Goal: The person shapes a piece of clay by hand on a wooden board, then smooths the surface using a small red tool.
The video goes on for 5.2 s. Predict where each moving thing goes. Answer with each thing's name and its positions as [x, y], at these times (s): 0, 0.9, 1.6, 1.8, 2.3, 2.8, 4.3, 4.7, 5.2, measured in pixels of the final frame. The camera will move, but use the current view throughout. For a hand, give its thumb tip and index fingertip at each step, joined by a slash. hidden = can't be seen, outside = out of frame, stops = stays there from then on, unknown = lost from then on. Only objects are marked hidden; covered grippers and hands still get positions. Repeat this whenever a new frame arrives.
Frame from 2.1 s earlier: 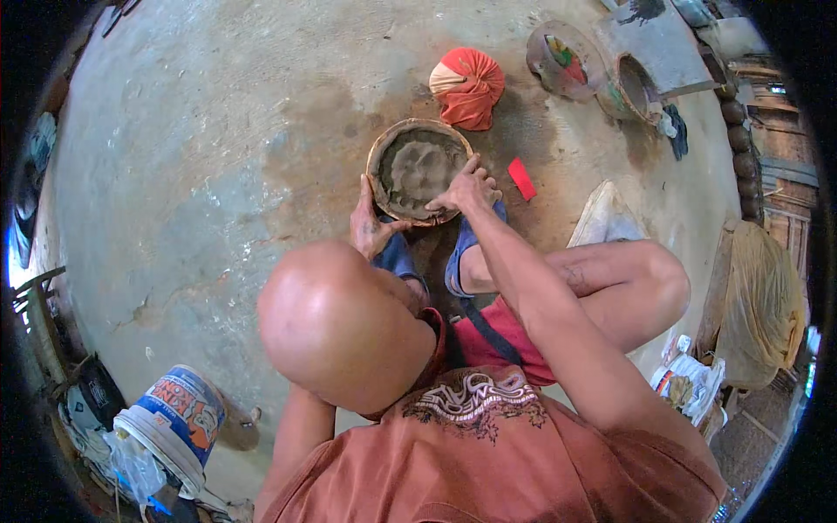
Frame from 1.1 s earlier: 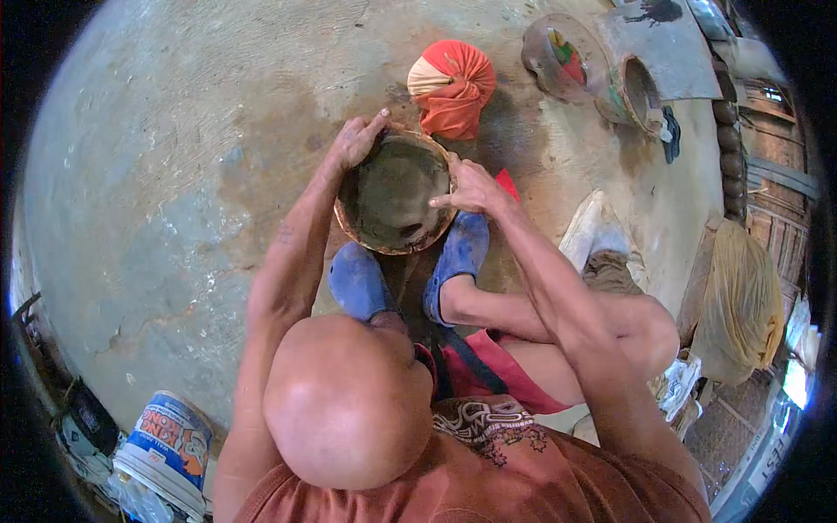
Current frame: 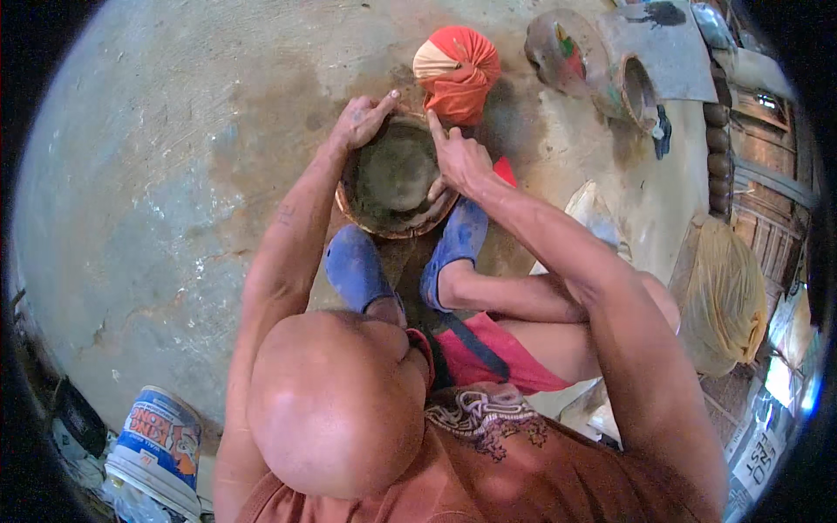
left hand: [399, 93]/[390, 114] [410, 94]/[400, 109] [408, 98]/[399, 114] [399, 94]/[393, 109] [400, 100]/[395, 114] [401, 97]/[399, 111] [363, 80]/[382, 78] [350, 78]/[364, 75] [341, 129]/[319, 108]
right hand: [437, 188]/[437, 108] [451, 139]/[432, 102] [437, 129]/[437, 118] [436, 132]/[433, 115] [427, 146]/[449, 149] [414, 140]/[444, 134] [378, 138]/[389, 106] [367, 159]/[367, 111] [369, 156]/[390, 94]

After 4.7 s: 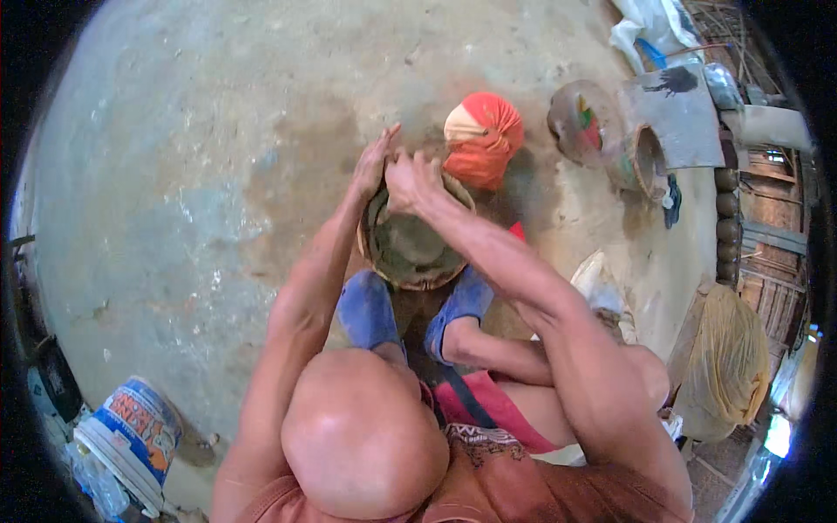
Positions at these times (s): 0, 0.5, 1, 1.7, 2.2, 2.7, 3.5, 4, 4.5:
wet grey-brown clay: [413, 235] [412, 232] [423, 225] [415, 223] [426, 223] [407, 220] stops
left hand: [384, 130]/[396, 128] [369, 177]/[352, 153] [379, 249]/[379, 161] [391, 258]/[369, 173] [418, 226]/[371, 178] [392, 219]/[354, 169] [408, 201]/[383, 167] [414, 185]/[384, 168] [395, 200]/[375, 175]
right hand: [389, 209]/[395, 164] [392, 207]/[419, 151] [454, 224]/[493, 199] unknown

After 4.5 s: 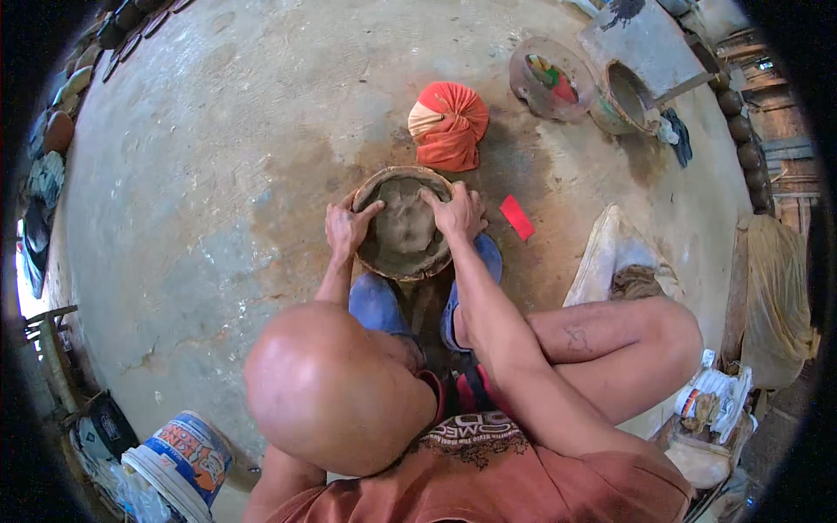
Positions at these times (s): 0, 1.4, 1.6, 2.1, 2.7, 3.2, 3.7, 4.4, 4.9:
left hand: [381, 208]/[361, 192] [389, 239]/[339, 207] [399, 243]/[346, 212] [391, 236]/[355, 217] [404, 249]/[340, 204] [383, 239]/[340, 214] [375, 230]/[353, 217] [378, 230]/[350, 218] [373, 238]/[342, 205]
right hand: [418, 196]/[450, 190] [423, 222]/[460, 203] [426, 233]/[466, 200] [433, 223]/[466, 200] [421, 253]/[452, 182] [398, 239]/[431, 161] [378, 217]/[387, 139] [378, 204]/[390, 168] [508, 151]/[489, 120]

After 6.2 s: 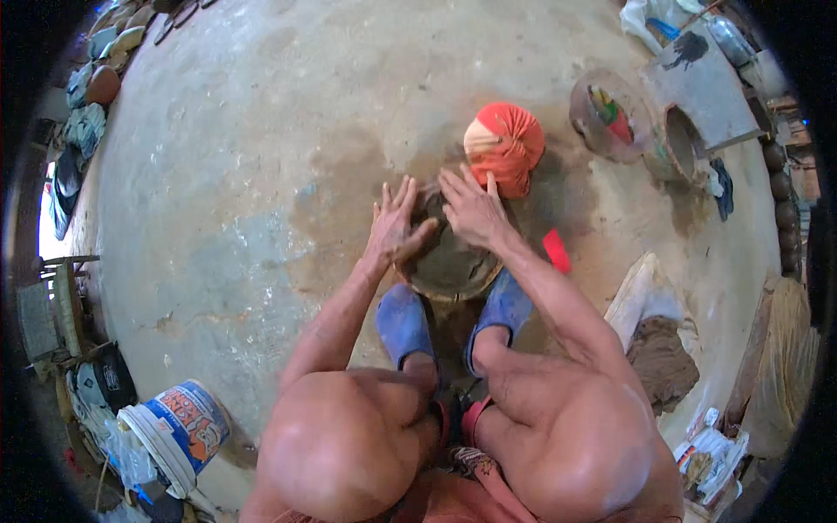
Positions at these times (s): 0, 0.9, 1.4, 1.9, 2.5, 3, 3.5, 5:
left hand: [440, 230]/[420, 187] [459, 248]/[445, 194] [462, 254]/[458, 198] [470, 259]/[470, 202] [486, 292]/[468, 224] [481, 269]/[458, 204] [482, 271]/[454, 204] [454, 276]/[401, 216]
right hand: [448, 211]/[446, 182] [458, 227]/[456, 195] [467, 233]/[467, 198] [474, 239]/[484, 202] [485, 258]/[510, 217] [484, 256]/[508, 236] [487, 247]/[511, 237] [478, 259]/[510, 235]

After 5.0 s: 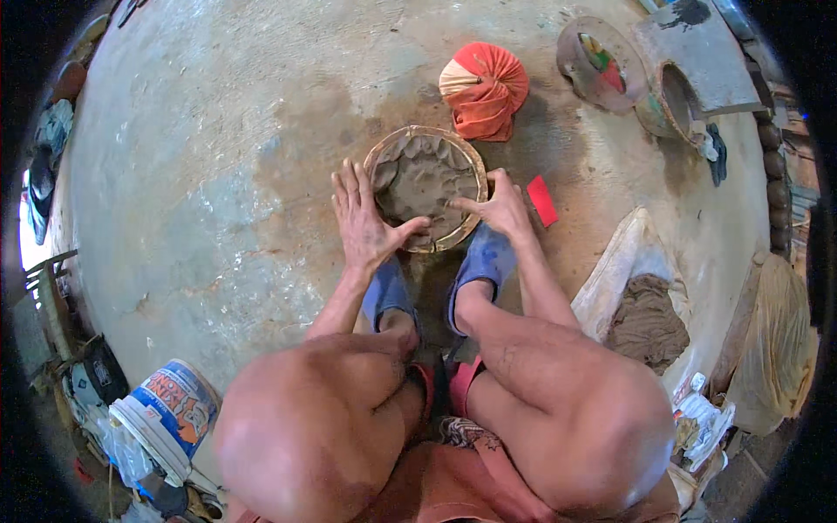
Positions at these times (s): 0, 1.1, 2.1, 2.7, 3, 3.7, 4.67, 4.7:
left hand: [424, 226]/[362, 164] [425, 231]/[400, 154] [442, 221]/[420, 141] [447, 199]/[417, 123] [454, 211]/[425, 136] [465, 236]/[436, 170] [419, 236]/[375, 183] [419, 236]/[372, 181]
right hand: [450, 207]/[485, 180] [447, 210]/[486, 169] [448, 209]/[487, 173] [452, 152]/[478, 162] [433, 140]/[463, 141] [443, 166]/[469, 156] [445, 175]/[471, 152] [446, 174]/[471, 151]

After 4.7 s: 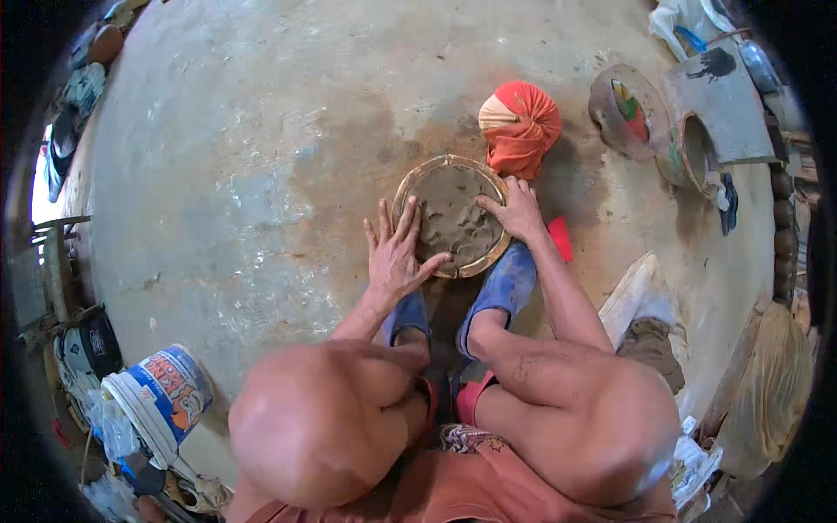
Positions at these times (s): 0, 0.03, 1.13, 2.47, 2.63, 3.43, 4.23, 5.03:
left hand: [446, 259]/[411, 202] [446, 258]/[408, 199] [451, 268]/[420, 198] [442, 256]/[389, 192] stops
right hand: [477, 203]/[503, 183] [477, 201]/[503, 182] [480, 194]/[502, 180] [457, 263]/[497, 189] [447, 271]/[479, 196] [454, 254]/[503, 187] [454, 241]/[517, 196] [483, 202]/[511, 198]

